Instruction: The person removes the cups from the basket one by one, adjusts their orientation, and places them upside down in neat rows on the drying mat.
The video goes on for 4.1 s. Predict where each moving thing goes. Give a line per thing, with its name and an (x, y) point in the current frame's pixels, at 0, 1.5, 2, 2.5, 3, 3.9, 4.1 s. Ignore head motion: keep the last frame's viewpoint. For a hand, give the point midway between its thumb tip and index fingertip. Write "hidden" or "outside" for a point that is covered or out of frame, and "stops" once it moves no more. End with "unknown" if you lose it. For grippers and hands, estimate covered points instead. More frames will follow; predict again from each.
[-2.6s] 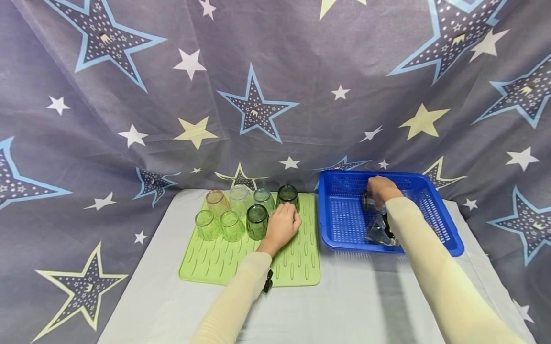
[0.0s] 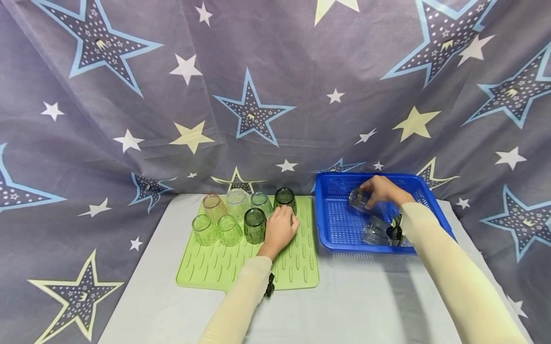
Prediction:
amber glass cup: (361, 200) (343, 196) (343, 201) (338, 205) (339, 205) (332, 206) (331, 207)
left hand: (285, 215) (285, 215) (285, 215) (287, 216) (288, 215) (313, 187) (321, 184)
right hand: (355, 198) (342, 190) (342, 195) (336, 199) (337, 200) (329, 199) (328, 200)

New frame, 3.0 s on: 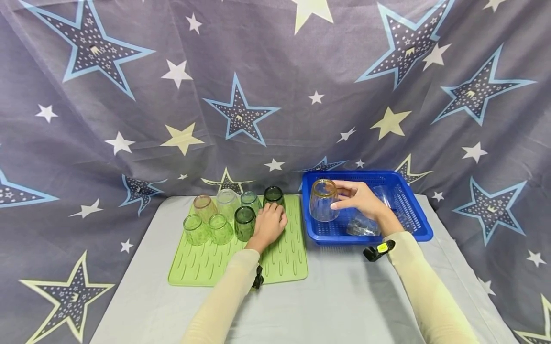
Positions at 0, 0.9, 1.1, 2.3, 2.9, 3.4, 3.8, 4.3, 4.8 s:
amber glass cup: (324, 200) (317, 200) (316, 201) (314, 203) (312, 203) (306, 203) (286, 204) (241, 213) (213, 227)
left hand: (277, 212) (299, 183) (307, 180) (310, 183) (310, 181) (303, 182) (282, 188) (240, 194) (212, 211)
right hand: (322, 195) (315, 194) (313, 195) (306, 195) (306, 193) (312, 184) (326, 188) (350, 211) (355, 219)

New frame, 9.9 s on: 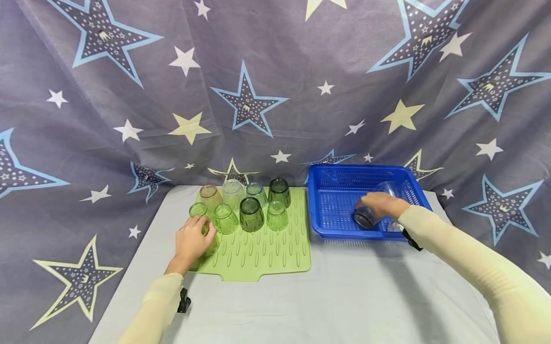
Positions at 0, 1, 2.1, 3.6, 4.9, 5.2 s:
amber glass cup: (367, 214) (368, 212) (370, 199) (357, 182) (350, 183) (350, 184)
right hand: (358, 214) (359, 213) (360, 193) (355, 176) (348, 178) (348, 178)

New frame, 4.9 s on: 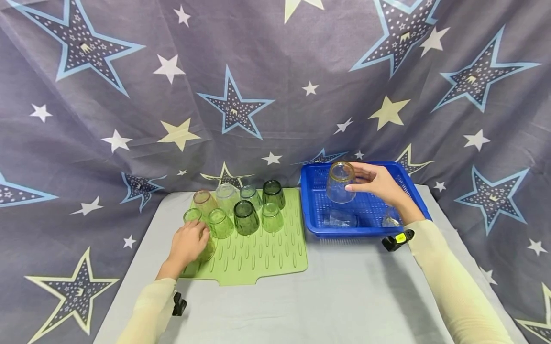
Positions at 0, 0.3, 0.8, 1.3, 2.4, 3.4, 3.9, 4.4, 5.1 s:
amber glass cup: (341, 182) (341, 182) (336, 182) (324, 187) (313, 192) (309, 193) (290, 197) (270, 206) (240, 228)
left hand: (201, 227) (204, 224) (225, 196) (273, 176) (314, 171) (307, 173) (290, 182) (270, 193) (242, 214)
right hand: (339, 176) (339, 176) (334, 176) (322, 180) (308, 184) (302, 184) (317, 188) (331, 205) (335, 217)

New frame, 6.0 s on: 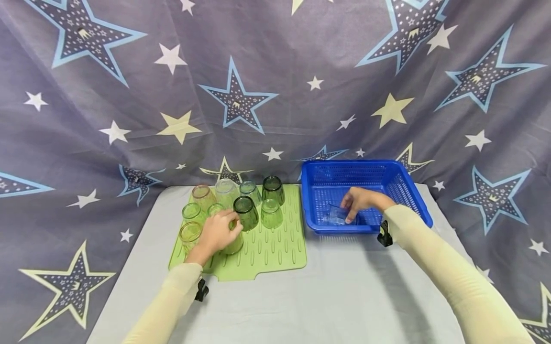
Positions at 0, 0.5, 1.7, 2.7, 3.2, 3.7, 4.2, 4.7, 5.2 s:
clear glass cup: (342, 215) (342, 215) (342, 215) (340, 210) (339, 205) (335, 207) (337, 209) (336, 208) (338, 198)
right hand: (336, 215) (336, 215) (340, 216) (341, 206) (336, 202) (330, 201) (329, 207) (333, 206) (335, 192)

